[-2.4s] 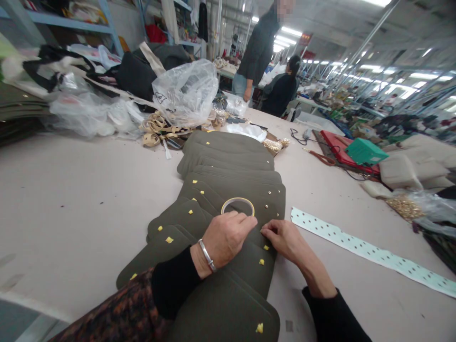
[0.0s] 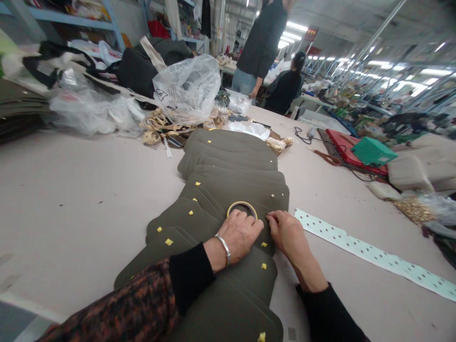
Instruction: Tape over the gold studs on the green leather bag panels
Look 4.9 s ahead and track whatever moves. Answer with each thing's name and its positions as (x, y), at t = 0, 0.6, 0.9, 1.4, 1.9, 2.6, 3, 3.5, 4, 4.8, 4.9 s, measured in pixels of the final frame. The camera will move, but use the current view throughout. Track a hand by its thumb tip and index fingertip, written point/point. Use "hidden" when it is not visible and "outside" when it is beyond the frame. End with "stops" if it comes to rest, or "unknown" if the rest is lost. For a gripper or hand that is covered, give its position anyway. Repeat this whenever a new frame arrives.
yellow tape roll: (242, 217) (252, 225) (255, 228) (249, 216) (245, 212) (243, 210) (242, 214) (240, 214) (248, 215) (250, 219) (253, 221)
green leather bag panel: (238, 209) (238, 209) (238, 209) (238, 209) (238, 209) (225, 220) (220, 242) stops
left hand: (258, 230)/(256, 232) (267, 240)/(276, 219) (269, 246)/(273, 243) (265, 231)/(261, 235) (258, 227)/(256, 231) (257, 222)/(257, 224) (255, 228)/(255, 230) (256, 227)/(254, 229) (262, 229)/(267, 228) (267, 235)/(264, 240) (269, 237)/(265, 241)
right hand: (271, 217)/(267, 219) (276, 242)/(269, 233) (279, 249)/(273, 250) (278, 224)/(276, 227) (272, 221)/(268, 222) (272, 222)/(268, 224) (269, 229)/(269, 233) (271, 233)/(265, 235) (269, 235)/(263, 239) (272, 237)/(270, 240) (273, 229)/(273, 234)

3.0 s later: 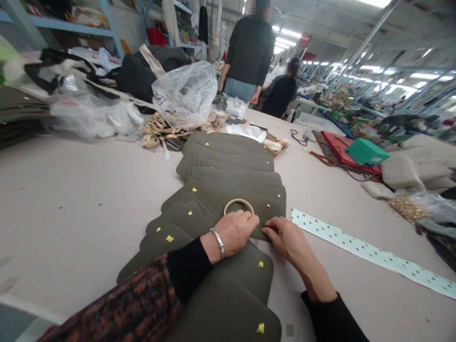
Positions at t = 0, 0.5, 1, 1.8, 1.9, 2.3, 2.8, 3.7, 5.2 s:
yellow tape roll: (239, 214) (237, 214) (244, 215) (247, 218) (250, 220) (245, 218) (244, 219) (245, 210) (258, 222)
green leather bag panel: (227, 205) (227, 205) (227, 205) (227, 205) (227, 205) (227, 205) (227, 205) (218, 230) hidden
left hand: (252, 227)/(252, 229) (252, 226)/(251, 229) (258, 227)/(263, 227) (263, 233)/(260, 238) (264, 235)/(261, 239) (259, 236)/(256, 238) (258, 236)/(255, 239) (258, 225)/(262, 223) (272, 234)/(269, 238)
right hand: (265, 228)/(266, 232) (267, 231)/(262, 234) (265, 234)/(260, 238) (268, 235)/(266, 238) (269, 227)/(269, 232) (268, 218)/(266, 221) (270, 216)/(275, 210) (268, 236)/(265, 245) (285, 229)/(284, 234)

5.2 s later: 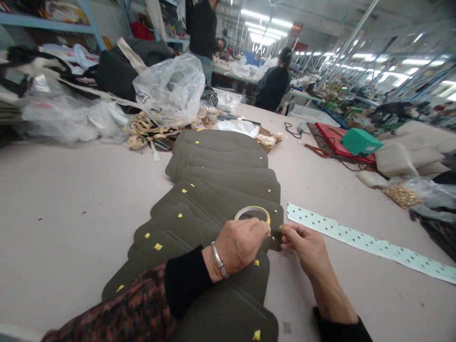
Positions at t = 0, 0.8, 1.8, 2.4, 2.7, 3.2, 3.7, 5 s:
yellow tape roll: (252, 219) (241, 212) (247, 212) (257, 223) (254, 218) (247, 216) (248, 216) (250, 213)
green leather bag panel: (219, 213) (219, 211) (216, 221) (217, 223) (217, 223) (217, 223) (217, 223) hidden
left hand: (266, 231)/(263, 236) (254, 226)/(253, 227) (262, 225)/(265, 223) (270, 238)/(275, 233) (272, 232)/(269, 238) (261, 234)/(258, 237) (260, 233)/(258, 235) (263, 225)/(271, 212)
right hand: (280, 225)/(280, 230) (275, 235)/(273, 232) (276, 250)/(273, 261) (280, 241)/(273, 242) (278, 231)/(275, 235) (275, 224)/(272, 228) (281, 223)/(278, 220) (272, 227)/(265, 227)

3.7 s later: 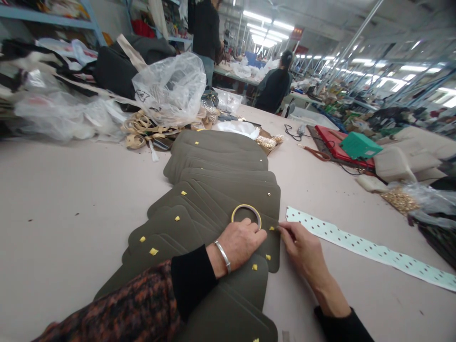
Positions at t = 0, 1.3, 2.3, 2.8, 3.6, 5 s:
yellow tape roll: (247, 220) (249, 218) (240, 208) (239, 209) (241, 205) (242, 209)
green leather bag panel: hidden hidden (229, 197) (229, 197) (220, 212) (221, 213)
left hand: (259, 238)/(257, 240) (262, 231)/(271, 218) (252, 222)/(251, 224) (251, 222)/(250, 223) (255, 220)/(254, 221) (253, 225)/(251, 227)
right hand: (281, 228)/(277, 225) (272, 233)/(265, 233) (271, 219)/(269, 224) (274, 218)/(274, 211) (265, 235)/(262, 244) (270, 215)/(267, 216)

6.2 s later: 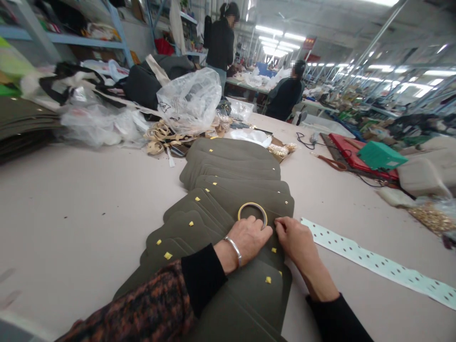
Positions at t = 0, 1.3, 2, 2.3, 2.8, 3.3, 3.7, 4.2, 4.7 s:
yellow tape roll: (252, 219) (262, 219) (252, 211) (251, 212) (253, 211) (255, 212) (261, 218) (260, 214) (256, 209)
left hand: (264, 235)/(262, 237) (279, 236)/(275, 241) (265, 225)/(264, 227) (264, 225)/(263, 227) (268, 225)/(265, 225) (270, 229)/(271, 231) (274, 235)/(283, 216) (275, 229)/(272, 234) (267, 224)/(265, 226)
right hand: (277, 222)/(274, 223) (285, 234)/(282, 237) (286, 231)/(282, 234) (285, 226)/(286, 219) (285, 228)/(280, 228) (287, 239)/(286, 248) (283, 235)/(274, 231) (283, 233)/(279, 234) (287, 218)/(284, 220)

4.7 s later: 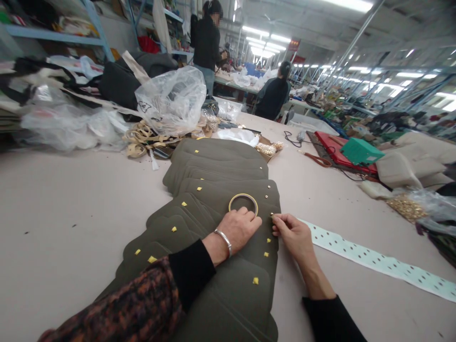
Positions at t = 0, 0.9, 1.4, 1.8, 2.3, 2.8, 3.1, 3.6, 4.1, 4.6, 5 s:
yellow tape roll: (243, 209) (242, 211) (236, 214) (242, 217) (242, 214) (237, 207) (234, 212) stops
left hand: (254, 224)/(253, 226) (253, 226)/(251, 228) (251, 227)/(252, 229) (258, 230)/(268, 212) (255, 229)/(255, 230) (250, 220)/(250, 222) (246, 225)/(247, 228) (244, 228)/(247, 230) (245, 228)/(247, 230) (246, 228)/(247, 230) (249, 227)/(251, 228)
right hand: (274, 216)/(272, 219) (271, 216)/(266, 215) (268, 234)/(267, 240) (267, 228)/(261, 223) (264, 232)/(260, 235) (269, 220)/(268, 223) (268, 227)/(267, 234) (264, 232)/(262, 240) (266, 235)/(264, 241) (270, 233)/(267, 231) (262, 232)/(261, 239)

